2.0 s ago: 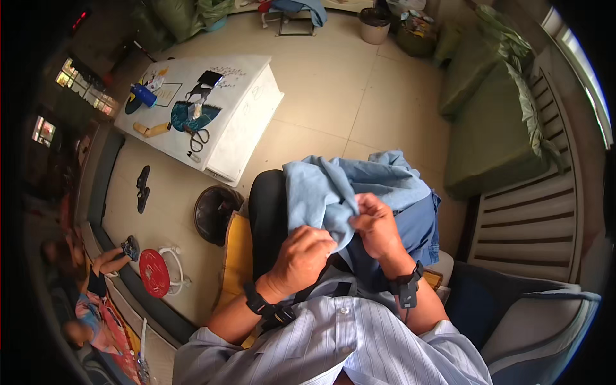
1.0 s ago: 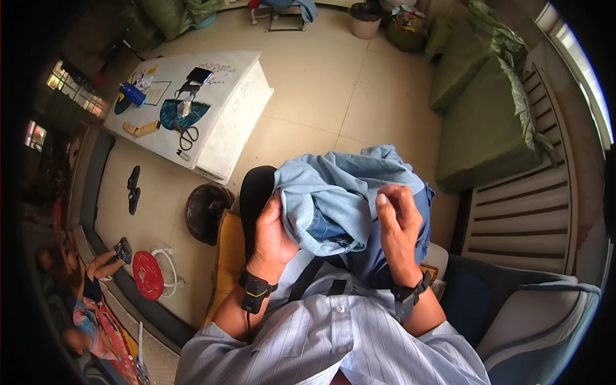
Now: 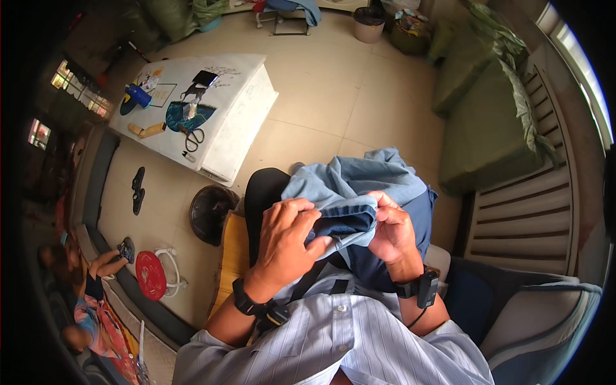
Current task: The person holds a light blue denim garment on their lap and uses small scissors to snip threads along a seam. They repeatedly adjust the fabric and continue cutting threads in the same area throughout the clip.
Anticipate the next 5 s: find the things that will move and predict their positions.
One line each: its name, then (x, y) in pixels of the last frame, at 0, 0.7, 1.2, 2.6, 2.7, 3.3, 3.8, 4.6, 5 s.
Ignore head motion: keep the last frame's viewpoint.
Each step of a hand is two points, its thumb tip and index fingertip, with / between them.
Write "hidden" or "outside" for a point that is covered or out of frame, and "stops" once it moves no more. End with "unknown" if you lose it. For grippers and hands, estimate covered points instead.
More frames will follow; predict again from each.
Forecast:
light blue denim jeans: (361, 204) (351, 203) (349, 204) (358, 208) (359, 210) (386, 202) (376, 203) (385, 194) (402, 157)
left hand: (321, 237)/(317, 214) (273, 206)/(273, 206) (262, 203)/(265, 212) (364, 254)/(359, 244) (350, 263)/(334, 259) (346, 249)/(342, 221) (333, 206)/(345, 197) (365, 227)/(339, 193) (401, 172)/(398, 151)
right hand: (375, 212)/(369, 197) (379, 219)/(370, 197) (362, 214)/(363, 208) (397, 187)/(390, 185) (412, 175)/(406, 173) (471, 161)/(467, 155) (421, 253)/(419, 223) (448, 202)/(444, 197) (447, 153)/(440, 146)

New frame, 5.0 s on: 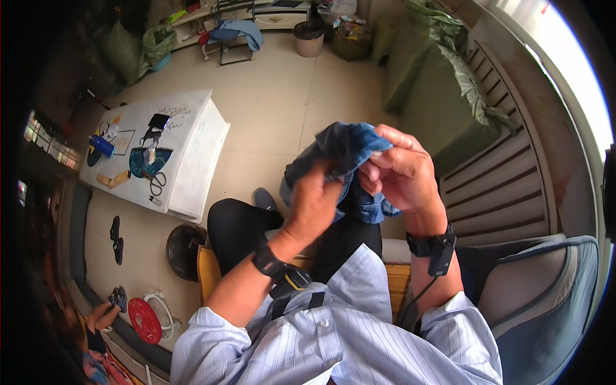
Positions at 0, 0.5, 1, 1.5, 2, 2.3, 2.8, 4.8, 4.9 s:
light blue denim jeans: (345, 166) (293, 170) (249, 171) (274, 193) (243, 240) (242, 241) (230, 235) (258, 233) (259, 233)
small thread snips: (156, 200) (156, 200) (156, 200) (156, 200) (156, 200) (156, 200) (156, 200) (316, 202) (315, 203)
left hand: (341, 181)/(336, 161) (257, 128)/(269, 116) (174, 103)/(201, 93) (145, 164)/(140, 144) (159, 245)/(155, 239) (170, 258)/(166, 251) (168, 215)/(168, 214) (244, 253)/(245, 248) (243, 253)/(245, 249)
right hand: (375, 153)/(367, 149) (377, 215)/(377, 190) (336, 180)/(328, 175) (417, 173)/(407, 155) (266, 314)/(268, 309) (248, 323)/(254, 316) (253, 302)/(250, 295) (303, 212)/(300, 199) (305, 211)/(302, 196)

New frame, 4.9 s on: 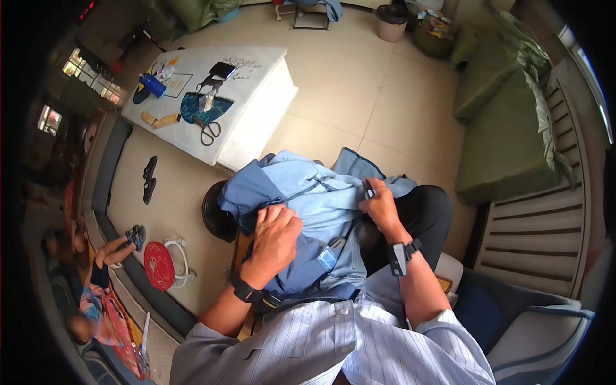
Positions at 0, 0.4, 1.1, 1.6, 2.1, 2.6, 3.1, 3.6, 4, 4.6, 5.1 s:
light blue denim jeans: (313, 212) (308, 216) (303, 215) (316, 218) (336, 242) (342, 230) (337, 231) stops
small thread snips: (369, 190) (361, 191) (398, 171) (437, 149) (415, 290) (426, 225) (427, 254) (395, 280) (400, 279) (380, 270) (379, 267)
left hand: (295, 231)/(298, 227) (276, 236)/(271, 232) (284, 260)/(268, 244) (265, 265)/(255, 242) (251, 307)/(252, 295) (351, 279)/(356, 265) (384, 259)/(379, 254) (382, 259)/(376, 256) (376, 258)/(370, 257) (376, 256)/(372, 252) (376, 256)/(373, 252)
right hand: (364, 199)/(364, 183) (357, 206)/(355, 191) (370, 188)/(371, 184) (435, 165)/(435, 157) (412, 304)/(417, 296) (416, 241)/(419, 231) (426, 261)/(417, 257) (400, 288)/(400, 277) (404, 287)/(407, 275) (387, 278)/(393, 276) (389, 277)/(391, 273)

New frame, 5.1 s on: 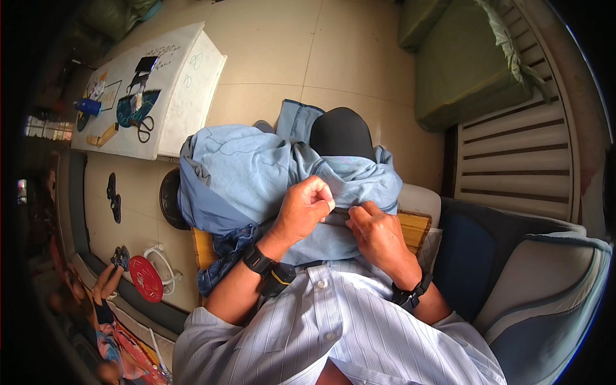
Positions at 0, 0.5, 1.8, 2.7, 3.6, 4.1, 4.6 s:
light blue denim jeans: (281, 189) (293, 186) (282, 193) (287, 196) (271, 193) stops
small thread snips: (348, 216) (366, 215) (360, 195) (356, 199) (355, 198) (347, 197) (352, 195)
left hand: (333, 204)/(328, 201) (308, 212)/(311, 206) (210, 171)/(212, 163) (275, 166)/(274, 168) (101, 161)/(101, 158) (54, 209)/(53, 204) (232, 182)/(225, 161)
right hand: (354, 224)/(355, 220) (371, 218)/(366, 220) (366, 202)/(359, 195) (360, 206)/(355, 202) (359, 204)/(355, 200) (351, 203)/(348, 198) (354, 202)/(352, 198)

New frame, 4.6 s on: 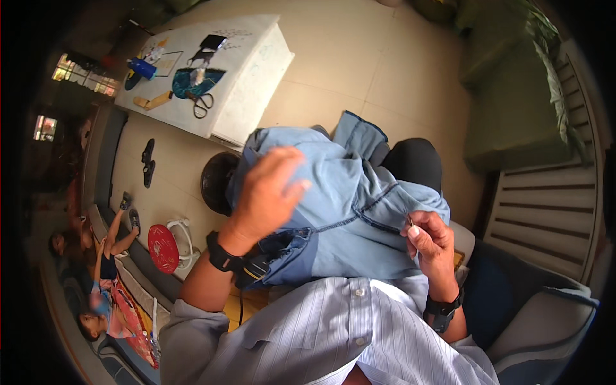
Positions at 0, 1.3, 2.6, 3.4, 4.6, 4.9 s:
light blue denim jeans: (337, 202) (339, 200) (351, 203) (360, 179) (361, 187) (365, 187)
small thread snips: (411, 221) (387, 195) (438, 195) (457, 154) (461, 212) (425, 224)
left hand: (304, 183)/(303, 161) (332, 232)/(331, 220) (327, 169)/(331, 168) (330, 190)/(328, 187) (404, 218)/(399, 211) (403, 213)/(402, 213)
right hand: (412, 228)/(410, 224) (374, 218)/(375, 199) (423, 201)/(429, 186) (438, 167)/(440, 158) (458, 219)/(460, 208) (426, 236)/(433, 221)

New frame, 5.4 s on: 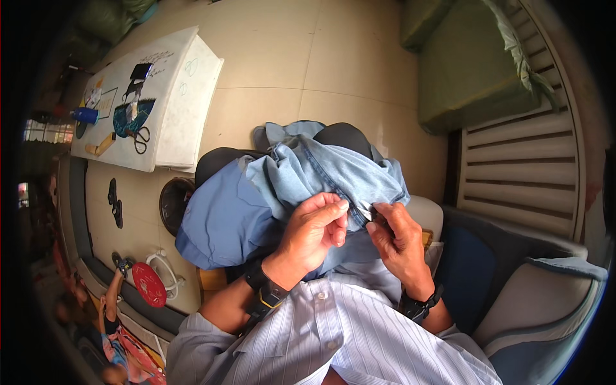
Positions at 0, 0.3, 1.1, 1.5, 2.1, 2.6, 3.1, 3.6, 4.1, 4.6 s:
light blue denim jeans: (291, 193) (291, 193) (291, 192) (287, 193) (287, 191) (287, 191) (280, 190) (286, 209) (282, 213) (274, 226)
small thread snips: (370, 213) (371, 213) (364, 214) (362, 205) (351, 197) (350, 196) (372, 176) (367, 172) (367, 174) (281, 172)
left hand: (341, 203)/(340, 206) (340, 202)/(334, 208) (339, 205)/(335, 210) (343, 207)/(340, 212) (344, 206)/(343, 211) (343, 205)/(343, 211) (348, 205)/(344, 210) (249, 178)/(239, 163) (203, 191)/(198, 188) (250, 277)/(253, 265)
right hand: (372, 227)/(376, 209) (372, 226)/(377, 209) (369, 227)/(372, 208) (367, 221)/(370, 204) (358, 211)/(360, 198) (357, 207)/(359, 196) (377, 189)/(374, 184) (369, 179)/(370, 182) (361, 182)/(368, 176) (275, 187)/(281, 173)

